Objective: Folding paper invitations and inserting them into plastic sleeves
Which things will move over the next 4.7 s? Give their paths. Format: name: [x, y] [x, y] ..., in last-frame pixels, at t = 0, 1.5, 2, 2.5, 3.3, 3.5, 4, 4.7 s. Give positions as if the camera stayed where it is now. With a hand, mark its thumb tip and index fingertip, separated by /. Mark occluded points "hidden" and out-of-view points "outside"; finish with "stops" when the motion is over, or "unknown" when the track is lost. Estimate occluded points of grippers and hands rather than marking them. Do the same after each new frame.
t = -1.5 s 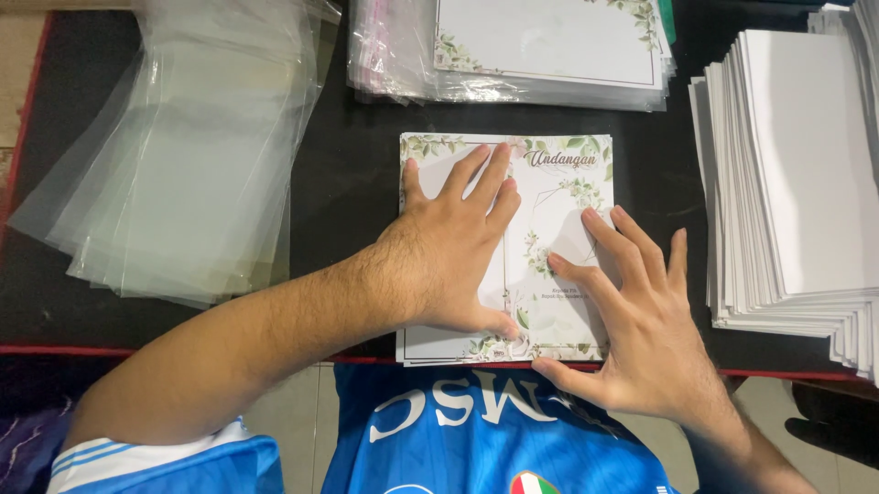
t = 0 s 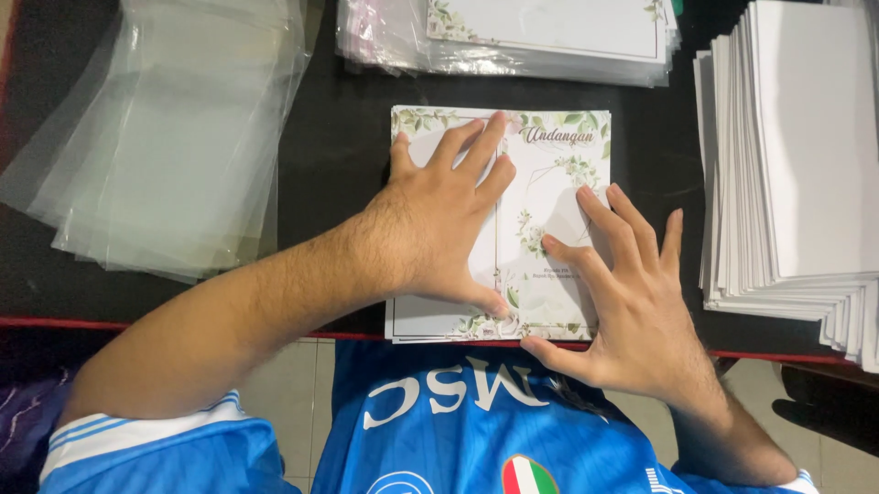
left hand: [504, 316]/[507, 160] [508, 267]/[508, 141] [490, 209]/[495, 109] [465, 335]/[500, 152] [448, 376]/[472, 220] [503, 247]/[514, 150] [586, 157]/[618, 99] [500, 305]/[507, 154]
right hand: [523, 347]/[547, 244] [502, 321]/[510, 261] [493, 357]/[496, 252] [496, 357]/[500, 244] [504, 351]/[506, 243] [501, 354]/[505, 238] [499, 353]/[510, 243] [492, 357]/[511, 244]

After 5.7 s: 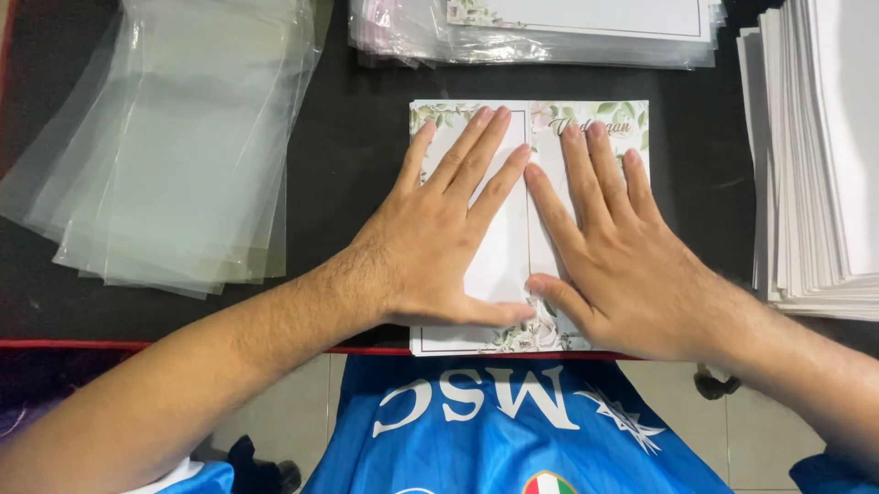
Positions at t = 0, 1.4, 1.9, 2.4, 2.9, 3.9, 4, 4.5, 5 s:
white floral invitation card: [577, 15] [577, 15] [577, 15] [577, 15] [577, 15] [577, 15] [577, 15] [586, 26] [634, 146]
clear plastic sleeve: [536, 21] [536, 21] [536, 21] [536, 21] [536, 21] [536, 21] [536, 21] [533, 38] [576, 145]
left hand: [532, 315]/[527, 144] [526, 329]/[544, 310] [538, 360]/[544, 328] [487, 338]/[512, 207] [496, 320]/[499, 115] [647, 170]/[565, 157] [642, 151]/[531, 128] [574, 44]/[606, 4] [620, 182]/[642, 158]
right hand: [525, 282]/[527, 163] [536, 226]/[534, 136] [526, 216]/[530, 110] [520, 313]/[530, 147] [541, 335]/[523, 246] [545, 328]/[544, 265] [544, 330]/[543, 265] [568, 324]/[548, 249] [830, 189]/[713, 122]

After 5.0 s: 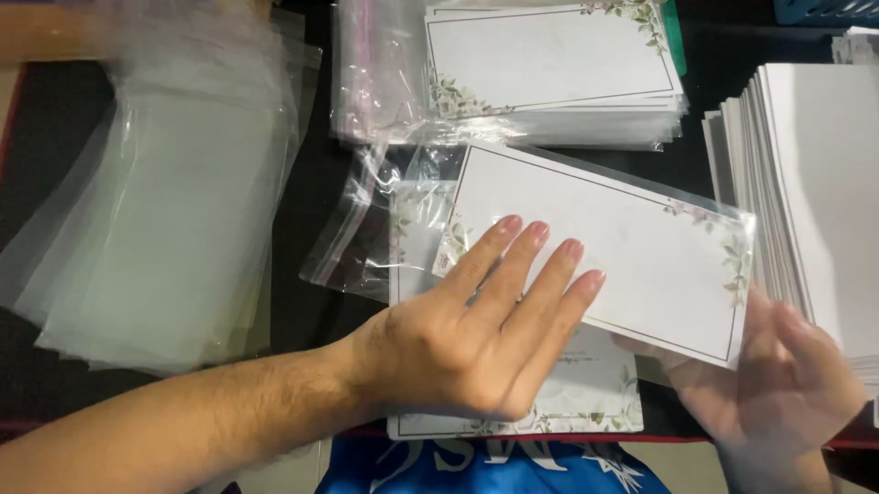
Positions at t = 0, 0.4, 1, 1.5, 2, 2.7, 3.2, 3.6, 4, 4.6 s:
white floral invitation card: [593, 251] [634, 232] [635, 235] [620, 248] [625, 240] [602, 249] [536, 241] [225, 227] [201, 289] [505, 321]
clear plastic sleeve: [538, 244] [592, 236] [584, 236] [575, 250] [583, 248] [575, 253] [556, 252] [564, 248] [589, 246] [599, 159]
left hand: [575, 298]/[596, 274] [384, 223]/[353, 155] [381, 228]/[385, 226] [379, 218]/[372, 215] [383, 230]/[398, 221] [416, 242]/[423, 216] [408, 254]/[397, 250] [58, 245]/[53, 195] [29, 313]/[43, 259] [414, 346]/[369, 259]
right hand: [781, 311]/[671, 224] [716, 293]/[726, 230] [694, 276]/[709, 259] [668, 304]/[695, 254] [677, 310]/[711, 242] [689, 305]/[709, 236] [685, 304]/[710, 246] [698, 290]/[710, 230] [711, 289]/[741, 227] [738, 281]/[786, 211]

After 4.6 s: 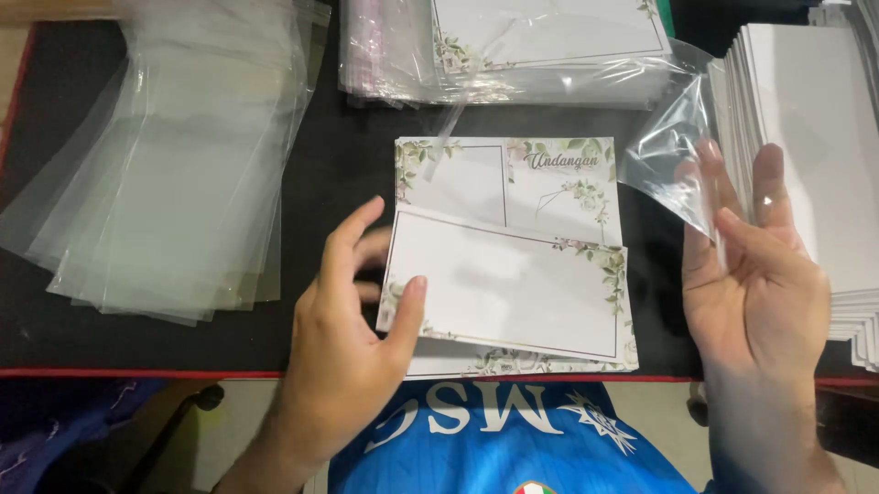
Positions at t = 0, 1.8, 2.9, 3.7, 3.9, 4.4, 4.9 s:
white floral invitation card: [503, 283] [523, 272] [493, 284] [499, 181] [478, 215] [501, 232] [503, 229]
clear plastic sleeve: [591, 110] [174, 179] stops
left hand: [419, 285]/[377, 202] [295, 228]/[281, 142] [422, 289]/[432, 220] [364, 178]/[353, 173] [352, 188]/[373, 175] [389, 280]/[388, 236] [462, 370]/[405, 286]
right hand: [720, 222]/[762, 155] [552, 334]/[550, 221] [540, 308]/[552, 211] [637, 226]/[639, 159] [645, 202]/[652, 149] [632, 208]/[661, 133] [610, 227]/[611, 183]

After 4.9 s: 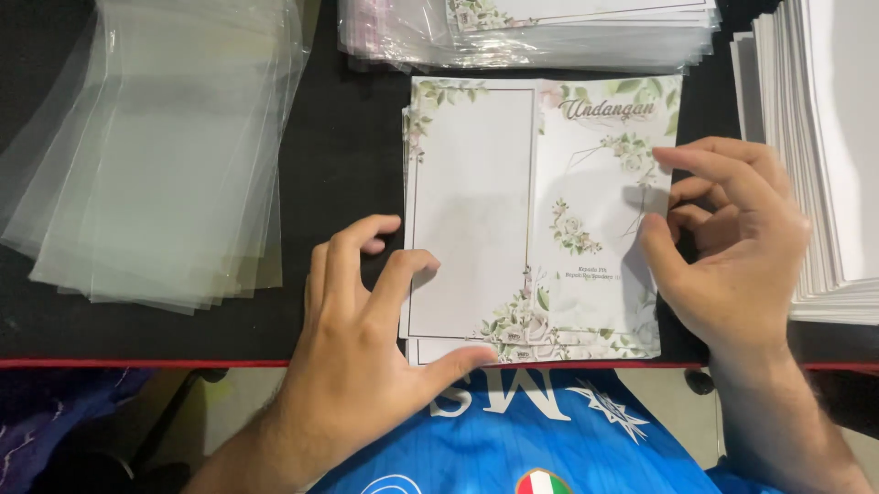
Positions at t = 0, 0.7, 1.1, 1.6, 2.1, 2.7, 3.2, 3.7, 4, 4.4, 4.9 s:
white floral invitation card: [536, 211] [531, 229] [531, 232] [531, 236] [528, 236] [527, 232] [521, 237] stops
left hand: [491, 361]/[430, 274] [460, 382]/[441, 286] [463, 380]/[440, 293] [464, 382]/[436, 297] [465, 384]/[435, 289] [476, 352]/[433, 235] [483, 353]/[442, 242] [471, 335]/[445, 243] [471, 313]/[461, 230] [514, 231]/[534, 168] [539, 239]/[530, 156]
right hand: [653, 208]/[657, 160] [643, 228]/[616, 194] [604, 245]/[613, 169] [549, 175]/[550, 90] [527, 202]/[526, 124] [721, 165]/[702, 89] [703, 178]/[676, 99] [504, 330]/[499, 232] [508, 336]/[501, 240] [509, 338]/[518, 277] [512, 366]/[522, 334]

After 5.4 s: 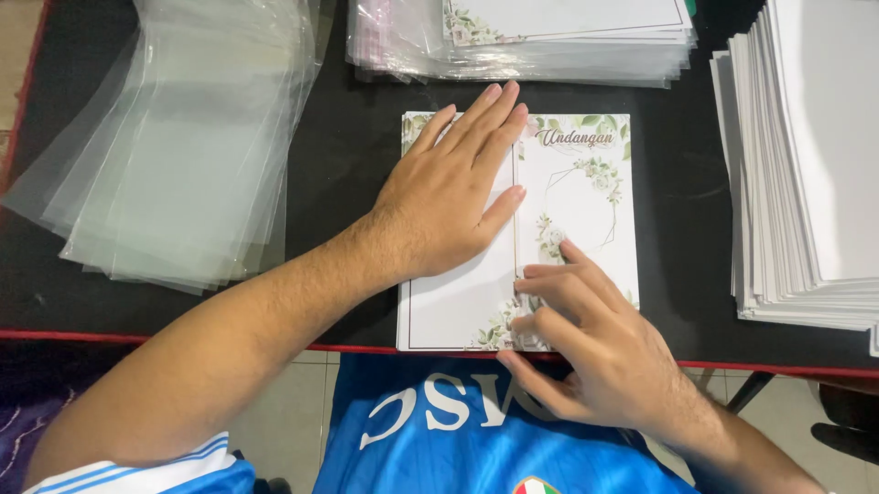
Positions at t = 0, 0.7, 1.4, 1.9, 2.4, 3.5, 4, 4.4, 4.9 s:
left hand: [519, 189]/[523, 106] [526, 197]/[528, 127] [527, 206]/[548, 126] [523, 209]/[518, 128] [517, 340]/[520, 324] [507, 379]/[519, 359] [505, 266]/[508, 157] [524, 246]/[510, 144] [525, 212]/[527, 125]
right hand: [502, 357]/[524, 338] [510, 366]/[503, 302] [507, 354]/[513, 292] [517, 344]/[508, 283] [540, 313]/[511, 262] [510, 263]/[511, 127] [510, 331]/[514, 127] [512, 353]/[527, 156] [516, 342]/[547, 204]

